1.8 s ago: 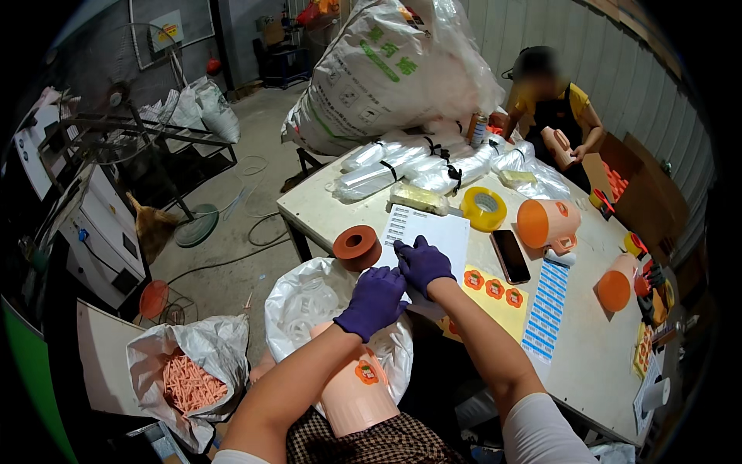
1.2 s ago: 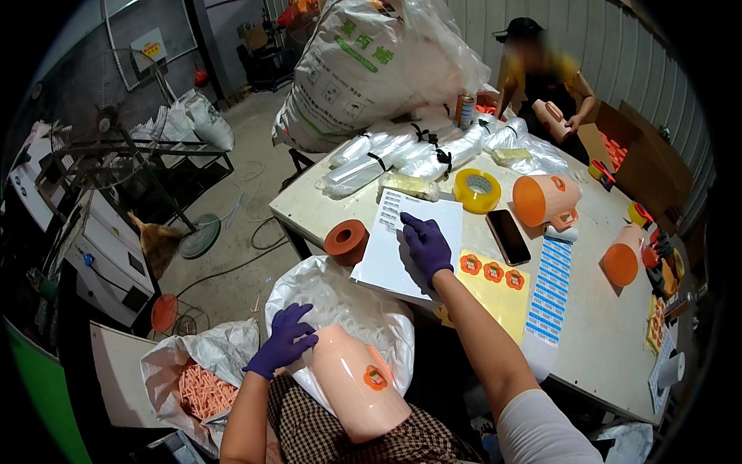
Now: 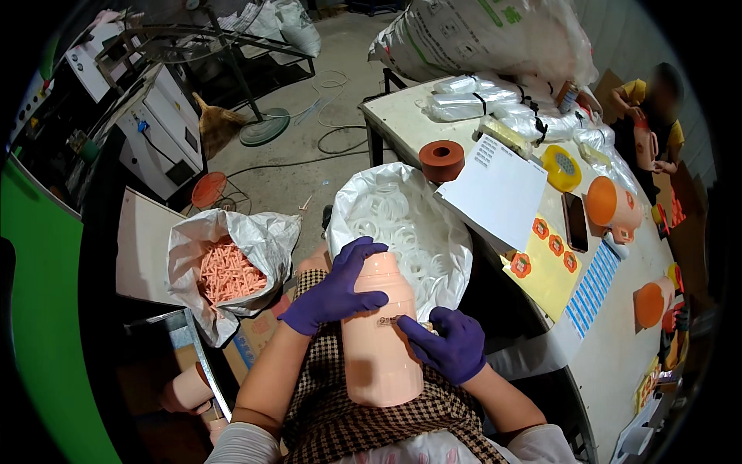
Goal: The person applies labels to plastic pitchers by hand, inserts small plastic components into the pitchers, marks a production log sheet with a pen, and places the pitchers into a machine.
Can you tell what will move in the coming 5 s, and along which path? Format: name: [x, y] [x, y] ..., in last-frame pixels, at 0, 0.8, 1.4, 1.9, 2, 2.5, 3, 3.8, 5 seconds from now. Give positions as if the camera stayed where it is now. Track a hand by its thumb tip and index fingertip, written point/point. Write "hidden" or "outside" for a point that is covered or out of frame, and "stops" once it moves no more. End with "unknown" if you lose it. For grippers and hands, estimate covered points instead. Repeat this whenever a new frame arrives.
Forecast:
peach plastic pitcher: [379, 331] [380, 331] [426, 310] [651, 258] [650, 251] stops
small knife with tape-wrapped handle: [417, 326] [486, 256] [525, 207] stops
small black-lettered label: [388, 320] [352, 330] [401, 271] hidden hidden hidden hidden hidden hidden
left hand: [384, 299]/[380, 247] [340, 270]/[344, 257] [346, 246]/[357, 224] [417, 341]/[424, 335] [414, 337]/[421, 331] [407, 335]/[417, 335] [411, 340]/[423, 340] [418, 335]/[430, 337] [408, 333]/[422, 337]
right hand: [418, 341]/[403, 323] [528, 218]/[530, 190] [454, 324]/[456, 301] [624, 283]/[632, 279] [606, 280]/[622, 282] [600, 285]/[607, 282] [627, 303]/[634, 314] [602, 288]/[606, 281] [598, 289]/[603, 281]

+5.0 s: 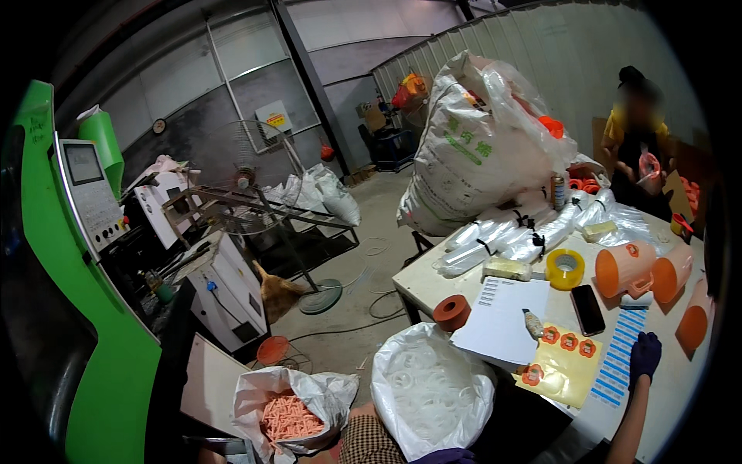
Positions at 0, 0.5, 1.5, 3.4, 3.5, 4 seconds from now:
left hand: [455, 454]/[470, 456] [455, 451]/[464, 453] [456, 459]/[468, 457] [444, 452]/[455, 456] [435, 449]/[445, 453] [450, 461]/[458, 458]
right hand: [641, 346]/[644, 336] [636, 341]/[645, 325] [650, 337]/[677, 316] [645, 340]/[650, 332] [640, 339]/[643, 330] [646, 342]/[658, 322]

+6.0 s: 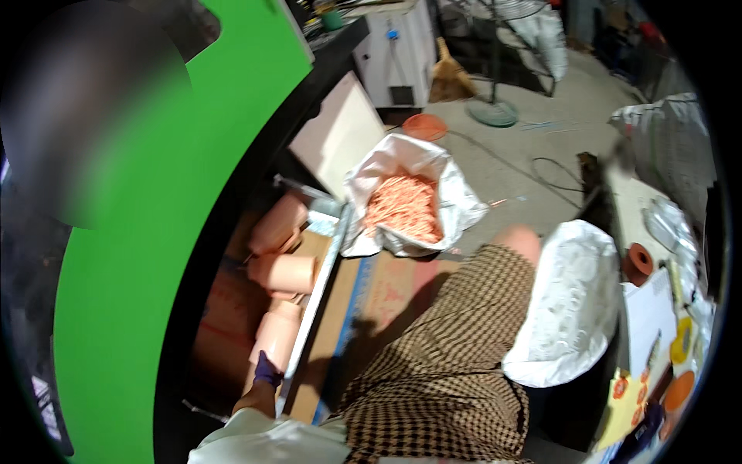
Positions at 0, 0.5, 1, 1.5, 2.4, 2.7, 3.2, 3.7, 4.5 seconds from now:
peach plastic pitcher: [275, 339] [340, 242] [469, 278] [436, 289] hidden hidden [460, 188] [456, 282] [463, 285]
left hand: [262, 346]/[279, 352] [305, 288]/[308, 284] [374, 274]/[377, 252] [388, 293]/[369, 243] [459, 295]/[444, 262] [450, 265]/[455, 228] [435, 201]/[402, 155] [444, 299]/[451, 276] [461, 318]/[461, 262]
right hand: [639, 410]/[649, 401] [536, 377]/[556, 347] [519, 337]/[556, 294] [455, 324]/[484, 272] [430, 314]/[437, 306] [433, 258]/[442, 241] [548, 311]/[548, 305] [544, 331]/[547, 329] [450, 310]/[449, 294]

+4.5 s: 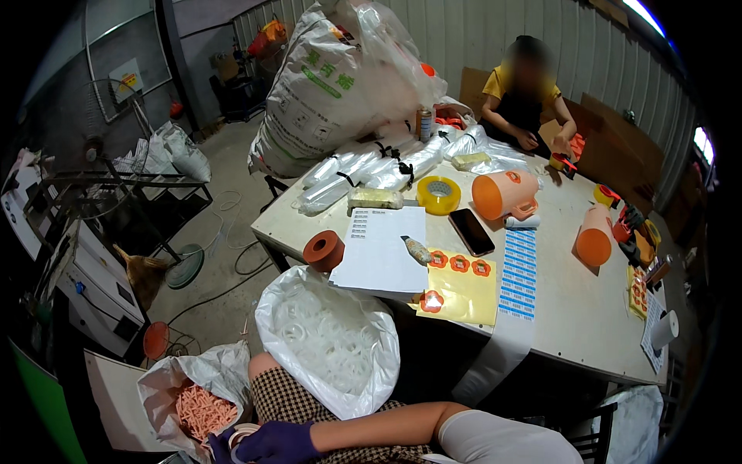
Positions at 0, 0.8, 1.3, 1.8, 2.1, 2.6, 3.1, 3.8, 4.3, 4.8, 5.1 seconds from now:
peach plastic pitcher: [243, 442] [251, 438] [360, 372] [356, 374] [358, 371] [355, 372] [357, 370] [361, 374] [310, 392] [359, 397] [356, 401]
orange flower-shaped sticker: [431, 302] [431, 302] [431, 302] [431, 302] [431, 302] [431, 302] [431, 302] [431, 302] [433, 302] [455, 298] [470, 295]
left hand: [276, 453]/[225, 433] [289, 449]/[238, 417] [371, 436]/[388, 434] [369, 433]/[387, 428] [376, 434]/[391, 429] [372, 434]/[391, 428] [378, 431]/[401, 422] [381, 434]/[404, 428] [251, 365]/[262, 344] [312, 348]/[330, 343] [311, 348]/[343, 339]
right hand: [257, 462]/[245, 456] [276, 454]/[271, 453] [500, 315]/[506, 300] [504, 319]/[509, 292] [500, 310]/[506, 297] [504, 313]/[510, 304] [470, 314]/[476, 309] [349, 332]/[351, 314] [435, 297]/[441, 283] [447, 292]/[442, 292] [471, 287]/[466, 285]

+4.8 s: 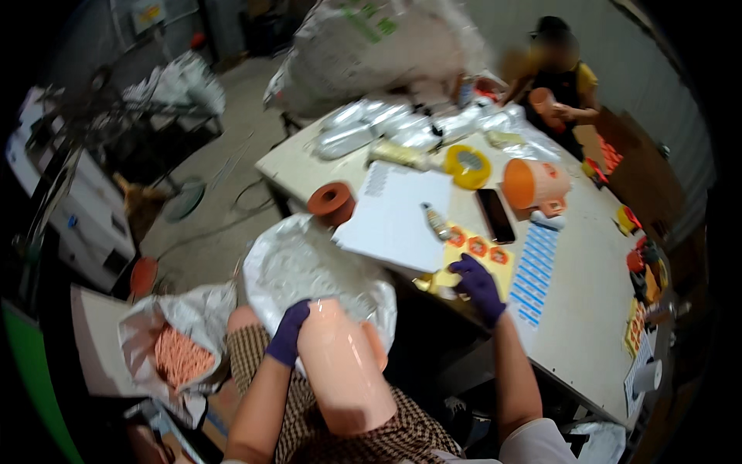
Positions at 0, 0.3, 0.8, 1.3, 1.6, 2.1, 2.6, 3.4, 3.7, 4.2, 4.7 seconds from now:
peach plastic pitcher: [345, 369] [341, 375] [339, 377] [318, 377] [337, 374] [342, 372] [353, 372] [346, 374] [337, 376] [364, 369] [595, 186]
small knife with tape-wrapped handle: [436, 222] [436, 222] [436, 222] [436, 222] [428, 214] [395, 212] [389, 263] [374, 362] [437, 322] [508, 264] [508, 264]
orange flower-shaped sticker: [469, 285] [486, 287] [358, 389] [357, 382] hidden hidden hidden hidden hidden [391, 347] hidden
small black-lettered label: hidden hidden hidden hidden hidden [381, 200] [369, 251] [342, 363] [320, 366] [327, 369] hidden
left hand: [305, 308]/[324, 304] [304, 310]/[340, 303] [304, 308]/[336, 301] [299, 309]/[303, 301] [319, 315]/[326, 311] [322, 312]/[328, 302] [337, 314]/[341, 302] [342, 353]/[335, 304] [308, 344]/[304, 315] [292, 323]/[300, 306] [280, 368]/[279, 365]
right hand: [461, 275]/[456, 275] [490, 278]/[485, 275] [364, 380]/[359, 334] [434, 297]/[441, 271] [430, 227]/[437, 199] [389, 215]/[388, 207] [423, 180]/[420, 172] [370, 380]/[350, 362] [453, 319]/[452, 291] [405, 377]/[402, 351] [592, 236]/[610, 222]

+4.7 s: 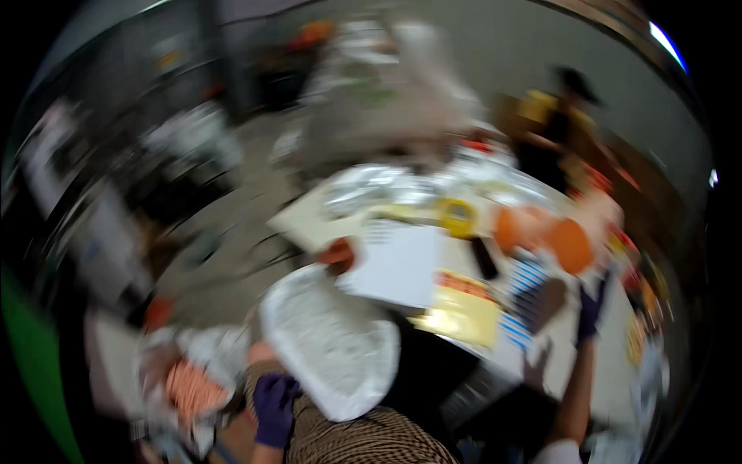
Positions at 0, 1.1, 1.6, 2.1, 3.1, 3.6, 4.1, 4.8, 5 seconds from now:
peach plastic pitcher: [583, 233] hidden [626, 306] stops
peach plastic pitcher: hidden outside [136, 461] [157, 438] [244, 412] [248, 446] [236, 419] [212, 393] [167, 368]
left hand: [291, 386]/[291, 383] outside [154, 456]/[147, 455] [208, 422]/[176, 400] [265, 420]/[233, 391] [253, 458]/[249, 401] [259, 424]/[225, 407] [243, 413]/[200, 389] [183, 371]/[147, 354]
right hand: [579, 278]/[596, 264] [396, 378]/[378, 371] [338, 387]/[323, 385] [319, 408]/[301, 390] [265, 439]/[243, 411] [277, 449]/[257, 443] [269, 437]/[244, 427] [237, 418]/[207, 409] [235, 399]/[213, 383]

